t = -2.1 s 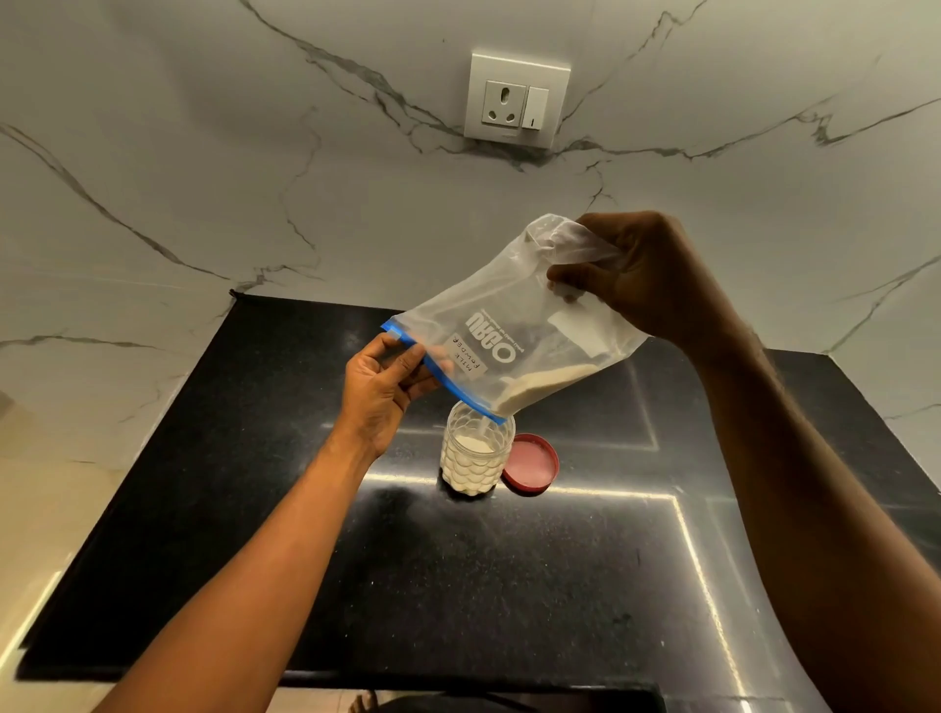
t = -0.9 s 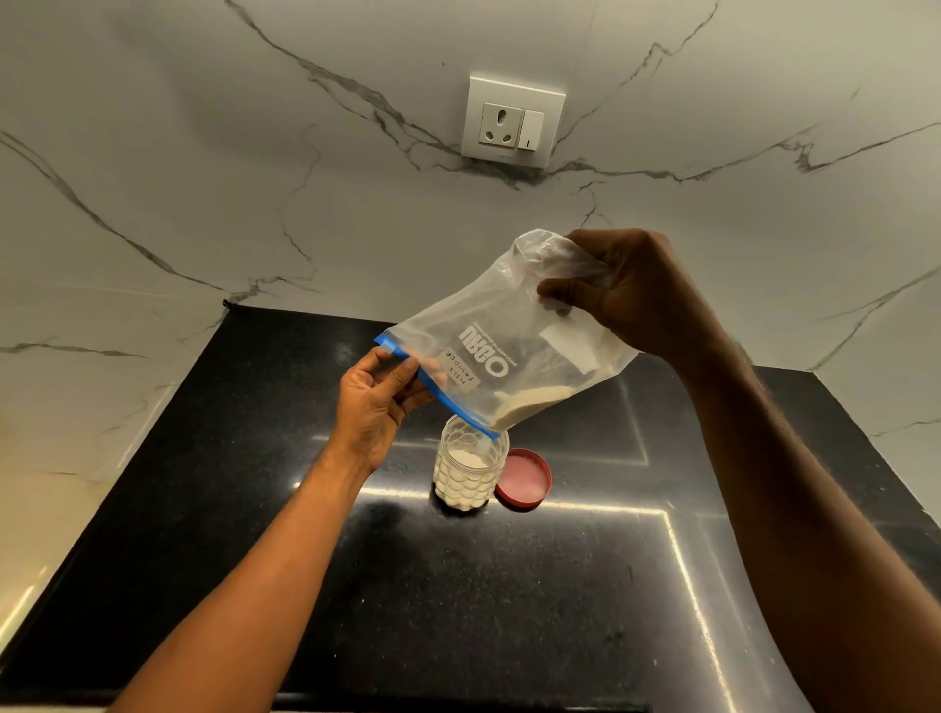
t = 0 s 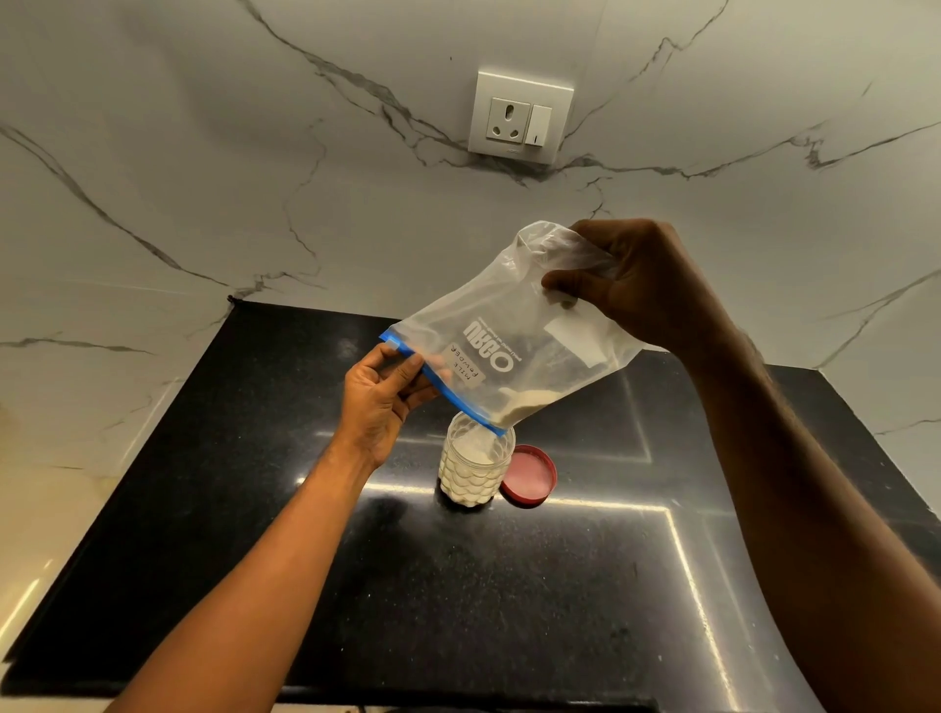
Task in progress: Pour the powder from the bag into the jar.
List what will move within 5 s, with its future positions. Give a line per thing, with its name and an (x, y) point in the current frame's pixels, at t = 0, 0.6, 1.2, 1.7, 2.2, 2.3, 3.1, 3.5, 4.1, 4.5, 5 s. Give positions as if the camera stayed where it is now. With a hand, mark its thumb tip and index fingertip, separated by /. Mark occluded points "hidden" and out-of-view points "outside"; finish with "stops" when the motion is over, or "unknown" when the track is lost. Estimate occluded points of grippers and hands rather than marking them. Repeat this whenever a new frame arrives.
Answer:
clear plastic bag with blue zipper: (512, 331) (510, 331) (512, 336) (506, 334) (502, 342) (501, 342) (500, 339) (504, 341) (509, 355) (500, 359) (496, 356)
left hand: (415, 360)/(420, 340) (415, 358)/(418, 339) (417, 364)/(422, 343) (412, 363)/(415, 343) (407, 368)/(409, 347) (405, 368)/(408, 345) (409, 370)/(410, 349) (413, 374)/(415, 353) (418, 380)/(419, 361) (413, 381)/(417, 362) (410, 386)/(414, 369)
right hand: (544, 278)/(545, 250) (541, 274)/(541, 242) (540, 280)/(543, 248) (540, 288)/(541, 254) (561, 320)/(548, 270) (565, 326)/(550, 278) (577, 331)/(565, 289) (579, 327)/(566, 284) (578, 338)/(569, 304) (568, 336)/(557, 303) (564, 333)/(552, 295)

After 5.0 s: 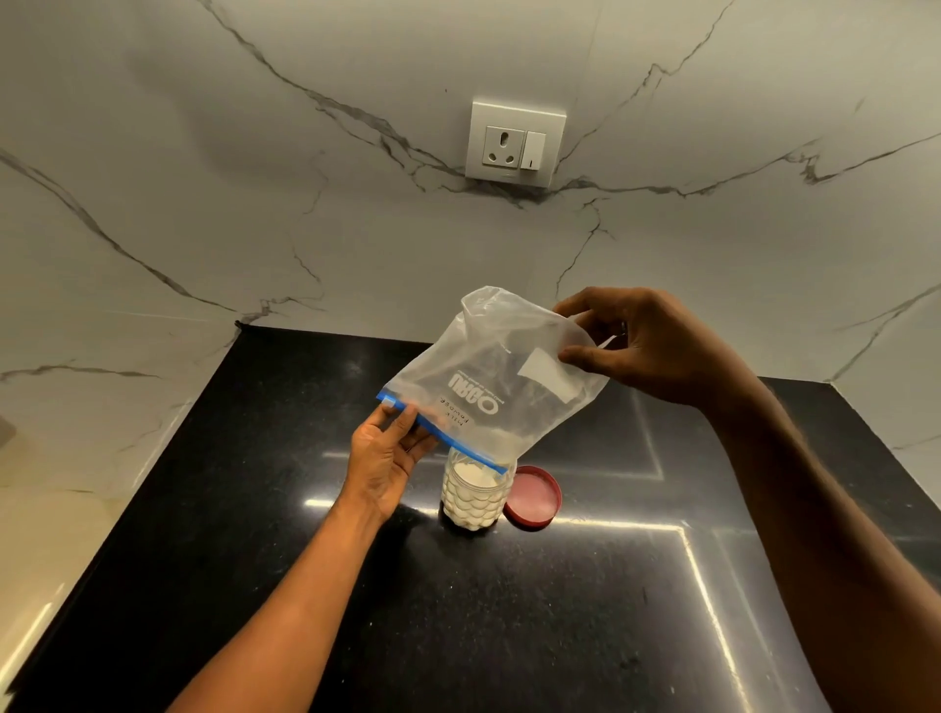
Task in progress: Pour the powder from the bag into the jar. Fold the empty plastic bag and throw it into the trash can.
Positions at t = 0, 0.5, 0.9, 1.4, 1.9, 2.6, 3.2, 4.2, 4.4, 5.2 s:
clear plastic bag with blue zipper: (494, 378) (489, 383) (491, 387) (491, 378) (486, 378) (482, 380) (535, 361) (493, 358) (491, 365) (554, 353)
left hand: (410, 409)/(414, 391) (407, 411)/(411, 394) (406, 410)/(410, 391) (406, 408)/(410, 391) (407, 406)/(411, 390) (401, 407)/(406, 390) (480, 283)/(484, 279) (505, 280)/(509, 267) (554, 267)/(555, 256) (513, 271)/(510, 272)
right hand: (559, 355)/(547, 318) (545, 348)/(534, 315) (546, 351)/(537, 324) (542, 341)/(536, 312) (542, 345)/(534, 311) (537, 350)/(531, 318) (657, 312)/(662, 260) (570, 276)/(560, 272) (552, 273)/(546, 269) (625, 246)/(624, 249)

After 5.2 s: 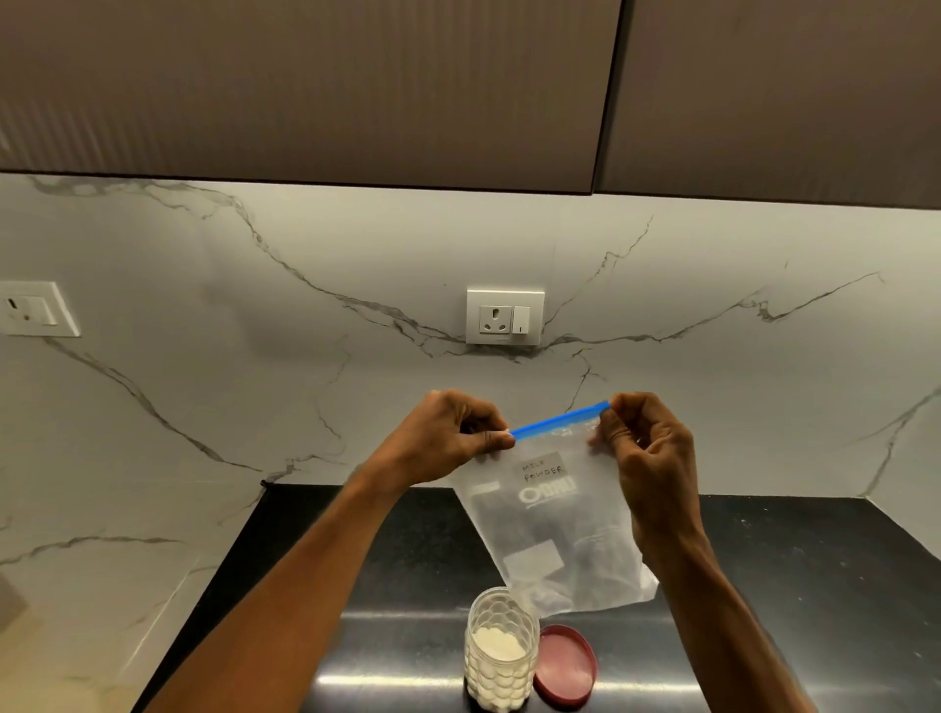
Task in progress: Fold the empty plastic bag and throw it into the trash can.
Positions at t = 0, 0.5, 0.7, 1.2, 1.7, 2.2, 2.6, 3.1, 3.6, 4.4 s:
clear plastic bag with blue zipper: (556, 515) (541, 477) (506, 469) (504, 435) (502, 445) (507, 471) (507, 489) (522, 491) (512, 476) (510, 482)
left hand: (509, 439)/(508, 439) (466, 428)/(468, 417) (492, 418)/(505, 393) (454, 386)/(467, 376) (426, 441)/(434, 421) (403, 445)/(416, 454) (418, 447)/(430, 462) (482, 425)/(515, 387) (492, 445)/(485, 433) (503, 472)/(504, 455)
right hand: (603, 412)/(602, 416) (588, 388)/(585, 388) (541, 376)/(541, 371) (560, 481)/(563, 439) (571, 462)/(561, 451) (619, 457)/(599, 450) (616, 501)/(593, 507) (504, 476)/(492, 440) (495, 457)/(498, 445) (549, 469)/(525, 450)

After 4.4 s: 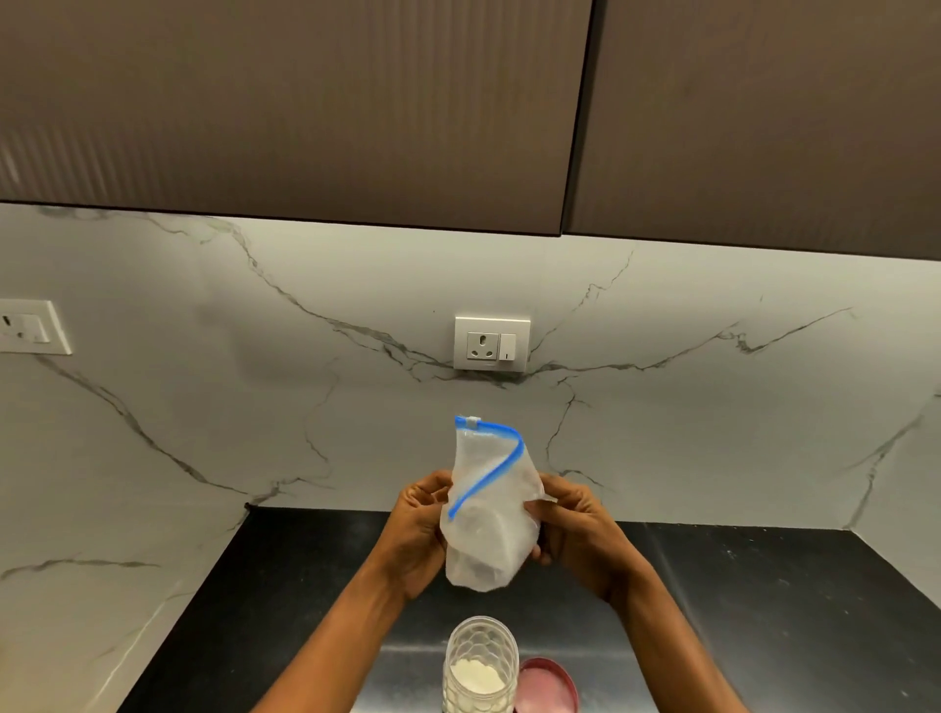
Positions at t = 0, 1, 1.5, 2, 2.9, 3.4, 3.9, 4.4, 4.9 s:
clear plastic bag with blue zipper: (490, 507) (456, 562) (469, 517) (447, 529) (281, 563) (136, 654) outside outside outside
left hand: (482, 497)/(484, 481) (473, 501)/(494, 475) (496, 537)/(423, 482) (445, 514)/(446, 503) (197, 570)/(197, 566) (28, 684)/outside outside outside outside
right hand: (528, 495)/(506, 475) (474, 560)/(461, 507) (485, 522)/(494, 504) (483, 535)/(477, 511) (240, 551)/(238, 567) (79, 639)/(105, 609) outside outside outside

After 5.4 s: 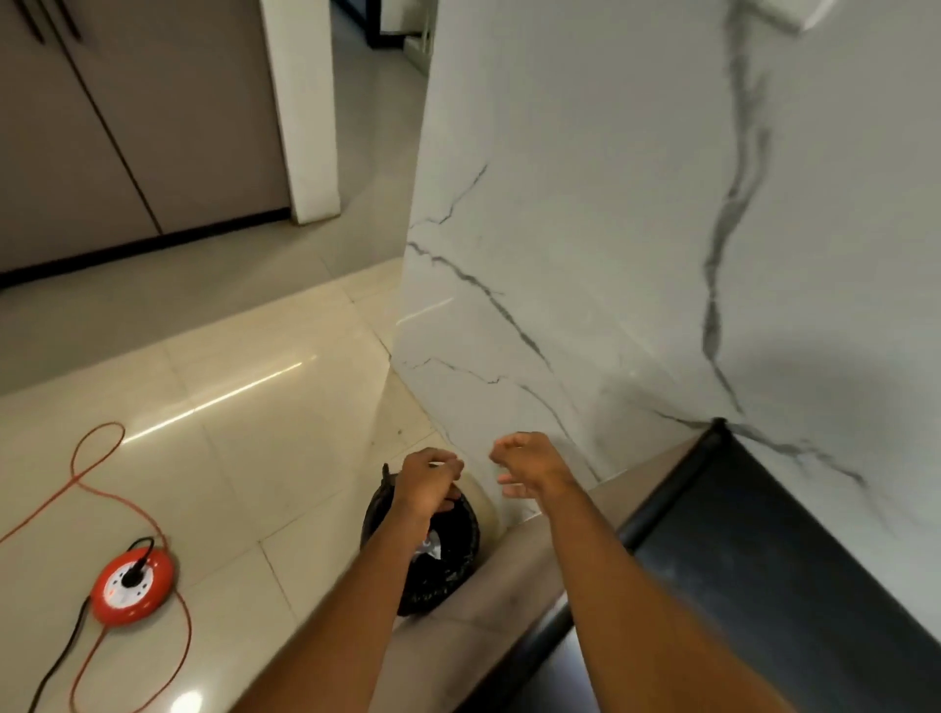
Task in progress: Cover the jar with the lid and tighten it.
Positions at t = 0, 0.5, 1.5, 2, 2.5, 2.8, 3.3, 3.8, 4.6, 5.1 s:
left hand: (457, 463)/(460, 464) (875, 641)/(901, 664) outside outside outside outside outside outside outside unknown
right hand: (492, 456)/(491, 453) outside outside outside unknown

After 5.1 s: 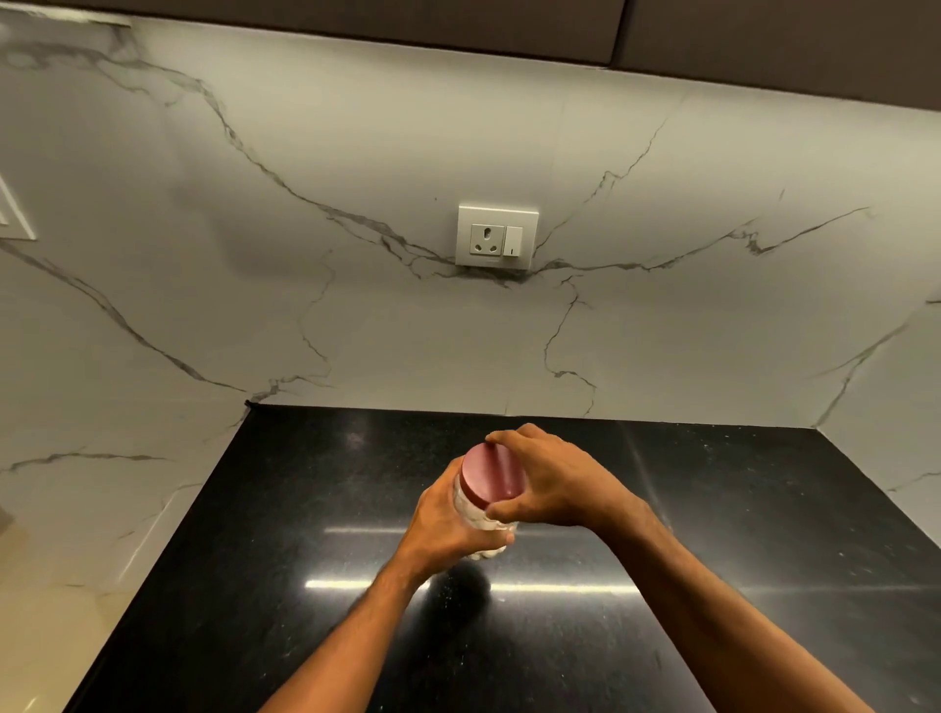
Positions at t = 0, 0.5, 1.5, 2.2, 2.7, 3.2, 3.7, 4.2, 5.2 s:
left hand: (516, 536)/(486, 458) (521, 536)/(489, 456) (512, 522)/(483, 448) (516, 529)/(489, 452) (518, 524)/(490, 447) (515, 520)/(490, 444) (517, 524)/(493, 445) (517, 525)/(489, 448) (501, 542)/(469, 471)
right hand: (482, 511)/(486, 433) (477, 505)/(495, 429) (481, 510)/(477, 416) (482, 509)/(488, 427) (480, 506)/(490, 420) (489, 514)/(478, 425) (485, 506)/(482, 426) (478, 508)/(484, 429) (480, 531)/(503, 476)

